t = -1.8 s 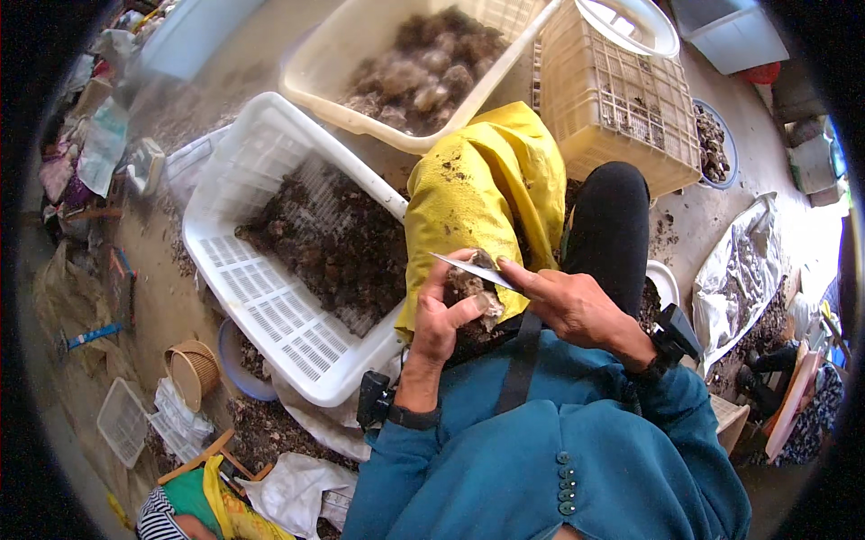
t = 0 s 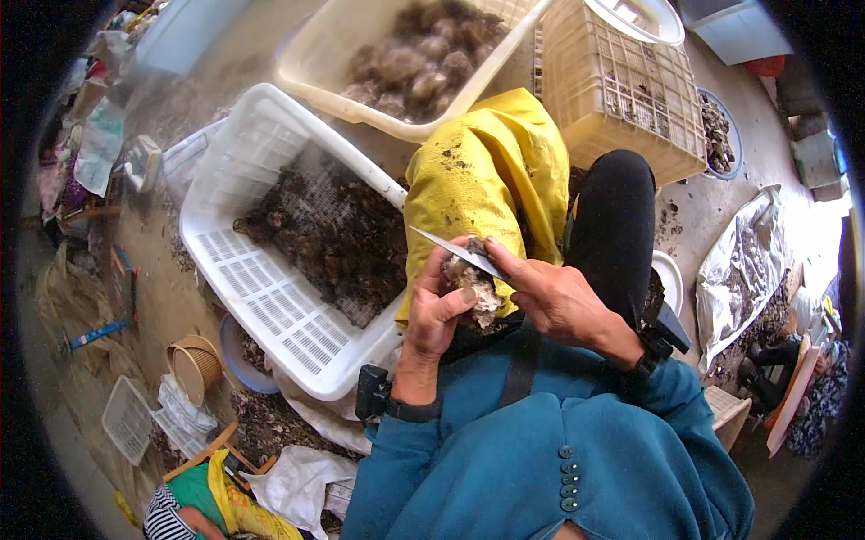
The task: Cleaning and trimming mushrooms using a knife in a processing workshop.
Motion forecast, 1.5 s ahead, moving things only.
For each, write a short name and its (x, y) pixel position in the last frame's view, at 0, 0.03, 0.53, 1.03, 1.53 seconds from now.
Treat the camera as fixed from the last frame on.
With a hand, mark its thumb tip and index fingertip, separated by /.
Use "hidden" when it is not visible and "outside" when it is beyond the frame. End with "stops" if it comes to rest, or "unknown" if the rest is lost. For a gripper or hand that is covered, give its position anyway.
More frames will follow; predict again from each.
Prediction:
paring knife with pale handle: (484, 263) (481, 263) (504, 261) (535, 245) (533, 269)
dirty brown and white mushroom: (473, 285) (473, 285) (470, 284) (467, 281) (472, 312)
left hand: (475, 295)/(466, 236) (475, 295)/(466, 237) (464, 300)/(471, 243) (457, 297)/(457, 240) (488, 333)/(470, 279)
right hand: (520, 297)/(491, 247) (516, 296)/(487, 245) (523, 300)/(491, 251) (558, 266)/(519, 230) (546, 291)/(518, 245)

